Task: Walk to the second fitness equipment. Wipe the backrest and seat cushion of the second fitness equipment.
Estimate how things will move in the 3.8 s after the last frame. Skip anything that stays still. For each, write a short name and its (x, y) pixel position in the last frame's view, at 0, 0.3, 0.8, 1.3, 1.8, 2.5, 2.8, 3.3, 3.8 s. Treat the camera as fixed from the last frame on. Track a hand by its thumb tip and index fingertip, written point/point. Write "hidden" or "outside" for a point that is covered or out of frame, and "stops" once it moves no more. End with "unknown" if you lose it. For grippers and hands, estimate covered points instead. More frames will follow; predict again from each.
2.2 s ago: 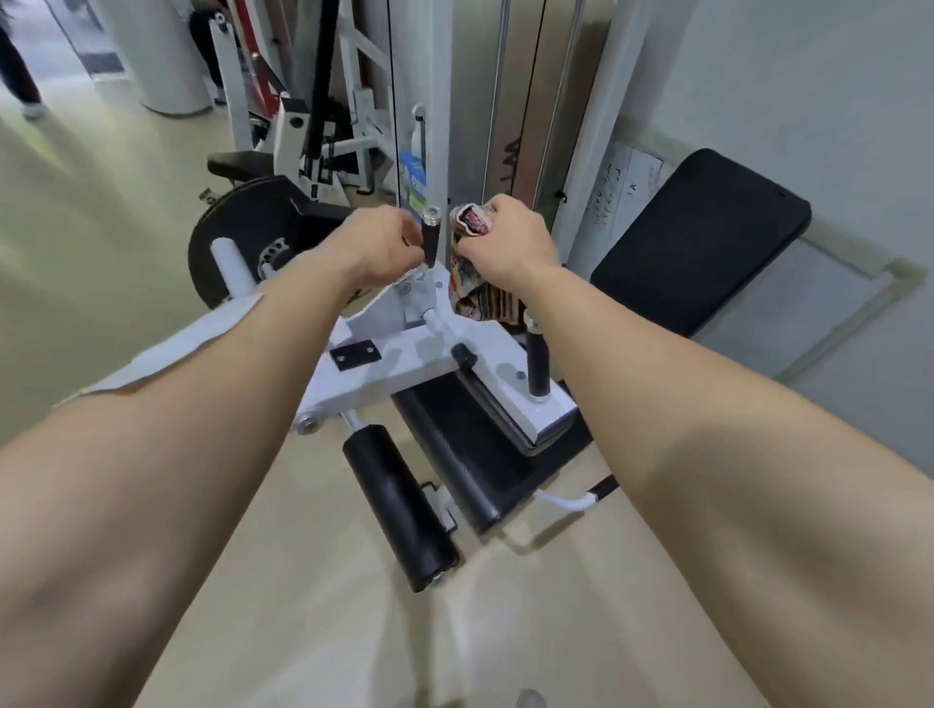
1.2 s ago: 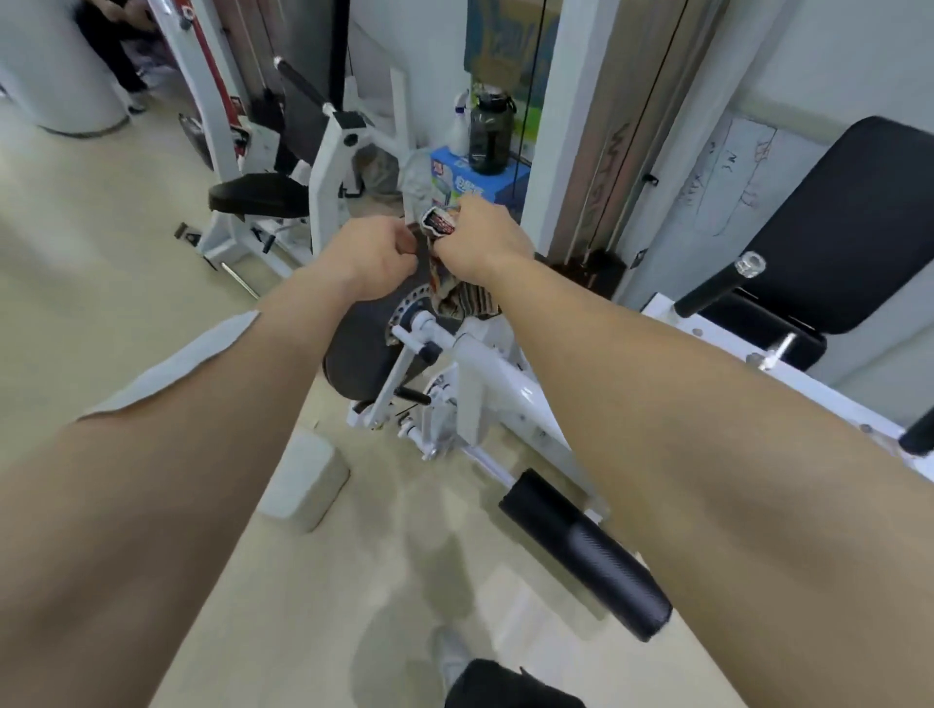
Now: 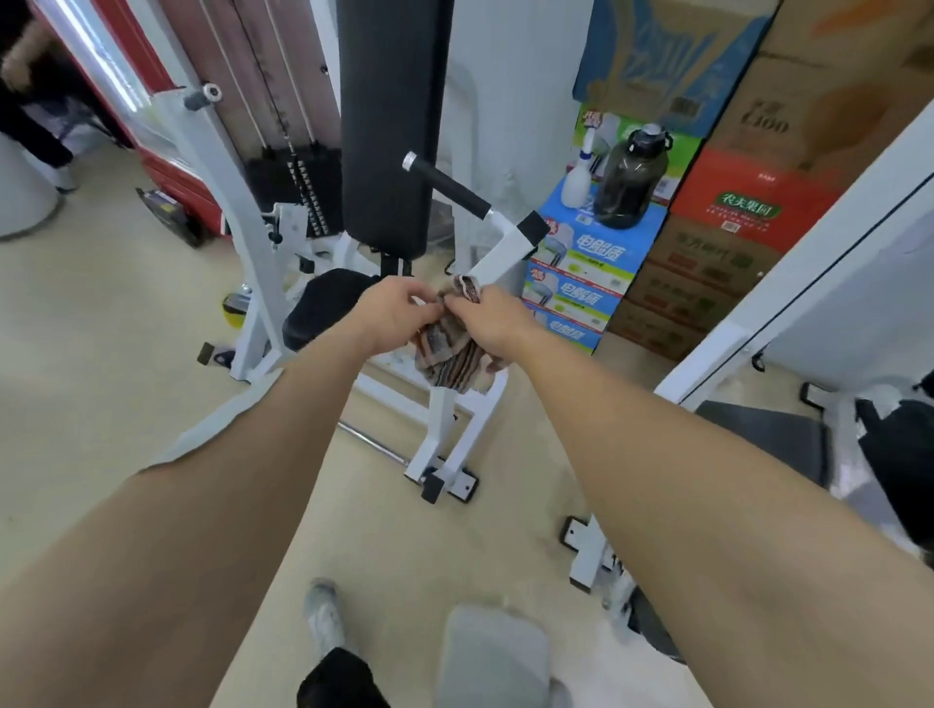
striped cleaning rag: (450, 339) (340, 214) (345, 97) (395, 0) outside outside outside outside outside
left hand: (445, 309)/(439, 313) (334, 181)/(337, 186) (333, 66)/(343, 68) (354, 0)/outside outside outside outside outside outside
right hand: (446, 295)/(458, 312) (333, 174)/(337, 193) (352, 54)/(346, 86) outside outside outside outside outside outside

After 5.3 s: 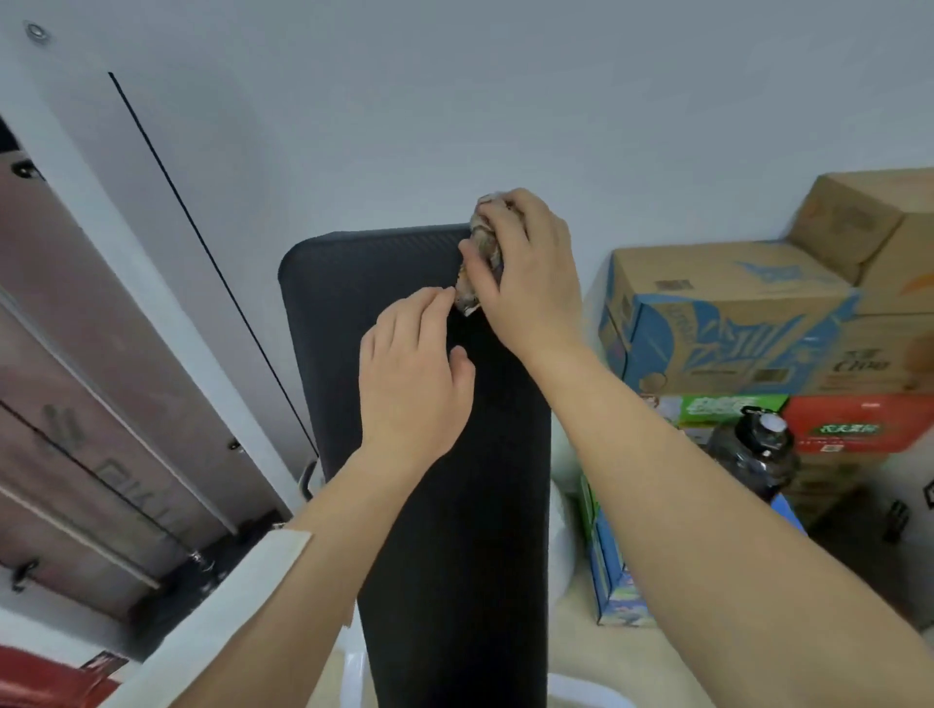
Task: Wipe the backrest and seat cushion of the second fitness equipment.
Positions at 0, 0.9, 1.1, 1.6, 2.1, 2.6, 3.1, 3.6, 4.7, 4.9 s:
striped cleaning rag: (483, 251) (530, 446) (519, 416) (435, 341) (249, 295) (291, 418) (295, 403) (307, 318) (368, 599) (342, 469)
left hand: (453, 348)/(441, 292) (433, 435)/(425, 382) (409, 459)/(403, 406) (330, 455)/(316, 405) (206, 446)/(198, 410) (249, 470)/(254, 436) (277, 416)/(304, 400) (279, 310)/(289, 290) (341, 587)/(359, 590) (311, 472)/(325, 459)
right hand: (471, 242)/(484, 217) (520, 431)/(552, 393) (515, 399)/(559, 354) (411, 386)/(417, 332) (266, 325)/(296, 310) (293, 450)/(319, 429) (310, 483)/(314, 432) (396, 417)/(399, 381) (419, 546)/(411, 529) (426, 537)/(419, 517)

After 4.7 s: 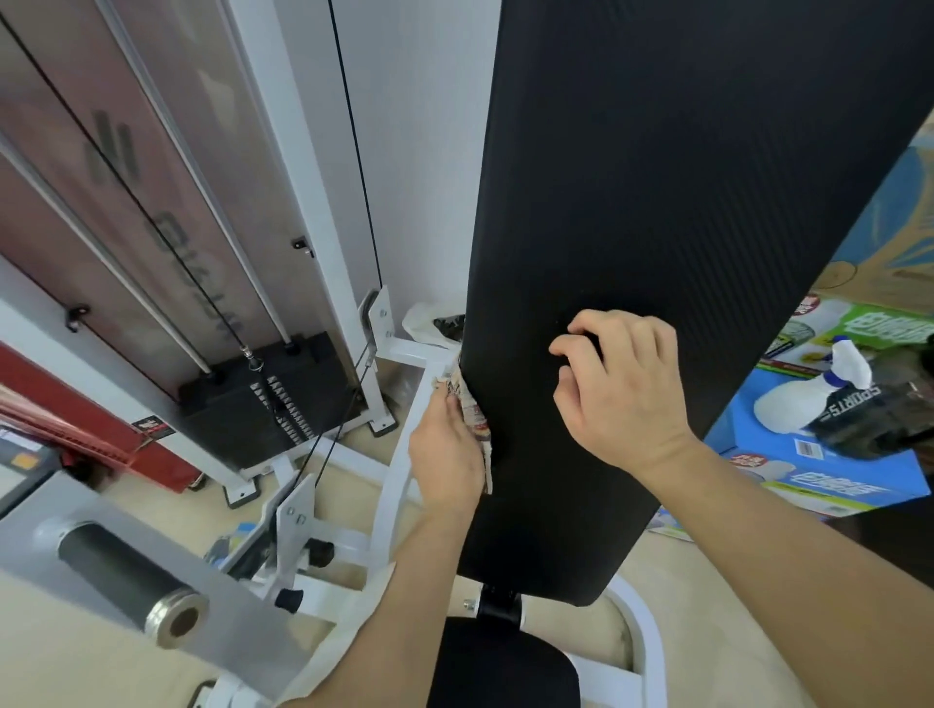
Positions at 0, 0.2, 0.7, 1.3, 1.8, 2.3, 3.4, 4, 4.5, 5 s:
striped cleaning rag: (471, 416) (498, 234) (500, 296) (598, 371) (630, 471) (772, 286) (835, 269) (822, 214) (807, 267) (650, 463)
left hand: (444, 394)/(460, 404) (464, 220)/(472, 220) (494, 305)/(471, 264) (577, 382)/(629, 337) (600, 488)/(643, 468) (741, 337)/(812, 280) (783, 277)/(781, 264) (820, 165)/(863, 125) (755, 274)/(804, 231) (698, 374)/(748, 327)
right hand: (573, 361)/(565, 340) (595, 348)/(589, 322) (663, 418)/(663, 395) (709, 401)/(709, 379) (767, 428)/(775, 400) (784, 406)/(817, 379) (807, 295)/(867, 277) (870, 195)/(838, 200) (822, 249)/(801, 257) (702, 448)/(670, 449)

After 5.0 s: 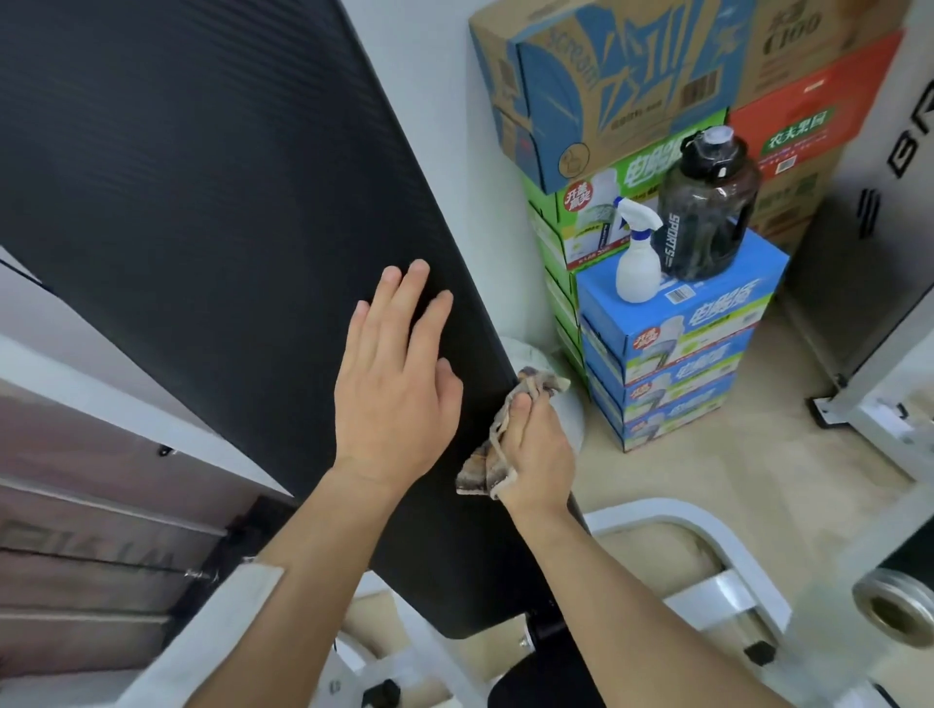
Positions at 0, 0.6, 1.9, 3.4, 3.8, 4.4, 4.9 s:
striped cleaning rag: (504, 435) (539, 498) (542, 473) (330, 493) (422, 577) (397, 583) (441, 628)
left hand: (432, 358)/(435, 294) (459, 482)/(462, 448) (458, 611)/(461, 595) (342, 673)/(336, 658) (363, 680)/(358, 666) (374, 673)/(373, 657) (458, 652)/(481, 639)
right hand: (525, 393)/(517, 407) (549, 465)/(556, 461) (512, 488)/(539, 473) (331, 512)/(310, 485) (423, 623)/(431, 603) (395, 578)/(388, 557) (475, 638)/(432, 633)

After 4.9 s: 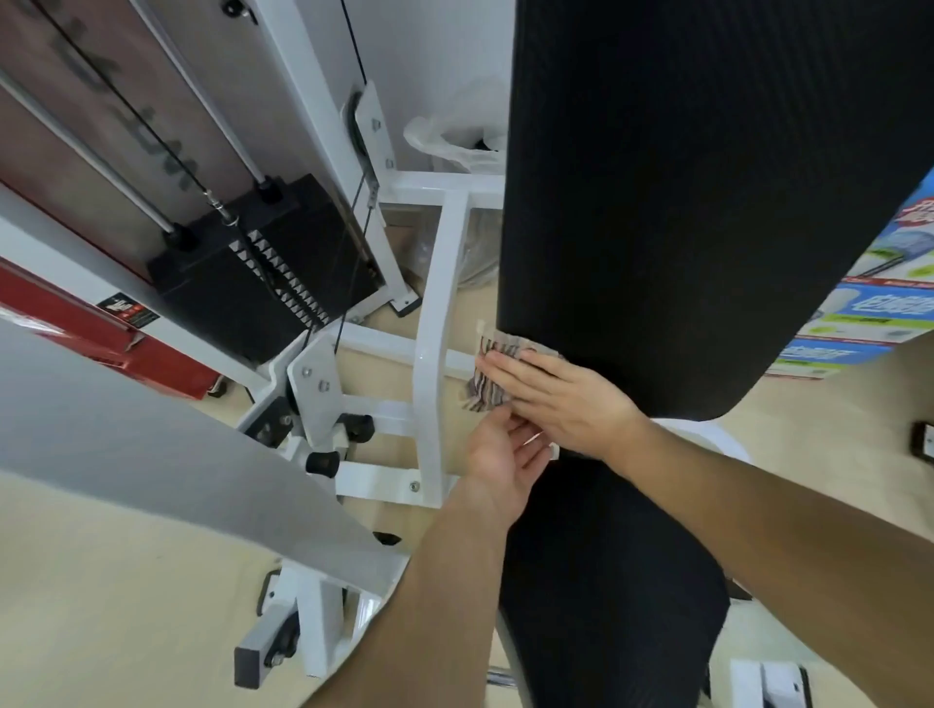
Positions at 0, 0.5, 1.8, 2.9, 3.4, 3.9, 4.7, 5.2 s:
striped cleaning rag: (499, 372) (705, 372) (577, 397) (509, 332) (644, 421) (532, 386) (523, 327) (645, 368)
left hand: (513, 403)/(539, 408) (708, 416)/(717, 402) (547, 420)/(573, 439) (494, 317)/(517, 334) (620, 418)/(667, 416) (523, 367)/(524, 371) (523, 325)/(541, 333) (615, 412)/(696, 389)
right hand: (533, 403)/(489, 370) (722, 394)/(712, 357) (615, 408)/(606, 403) (547, 468)/(523, 464) (688, 449)/(683, 441) (722, 447)/(696, 439) (733, 405)/(701, 401) (806, 423)/(776, 420)

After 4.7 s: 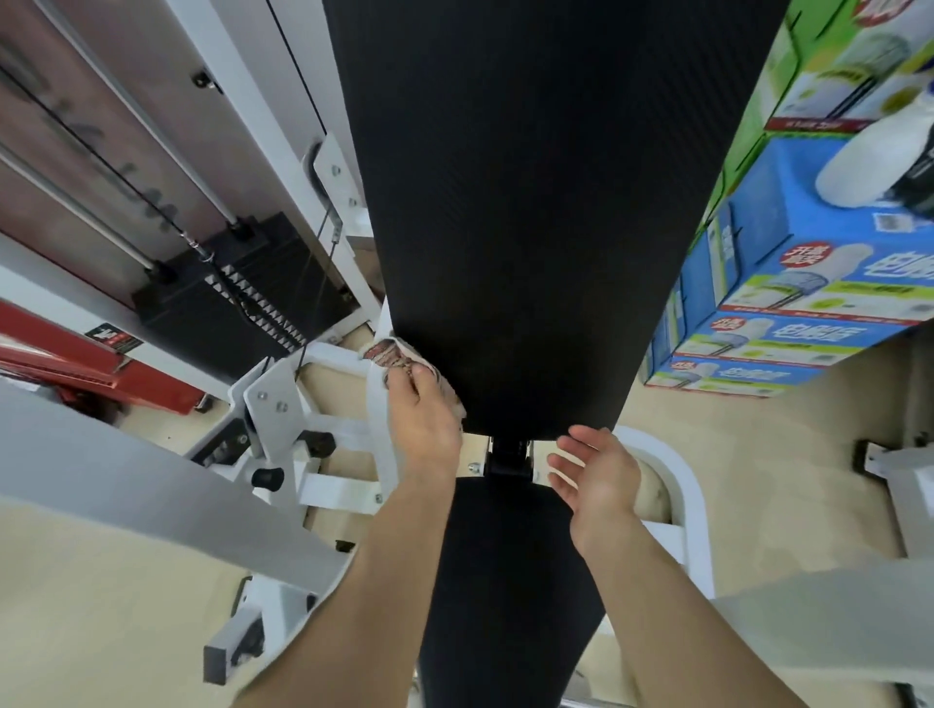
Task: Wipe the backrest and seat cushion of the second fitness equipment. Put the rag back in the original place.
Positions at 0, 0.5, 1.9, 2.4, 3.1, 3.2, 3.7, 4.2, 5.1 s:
striped cleaning rag: (413, 368) (538, 398) outside (635, 189) (510, 76) (511, 117) (632, 202) hidden hidden
left hand: (411, 367)/(431, 372) (514, 436)/(578, 418) outside (542, 216)/(581, 220) (455, 182)/(557, 143) (480, 200)/(578, 114) outside unknown
right hand: (589, 434)/(565, 430) (655, 450)/(630, 447) (688, 272)/(650, 248) (746, 219)/(729, 186) (793, 18)/outside (767, 91)/(717, 76) unknown

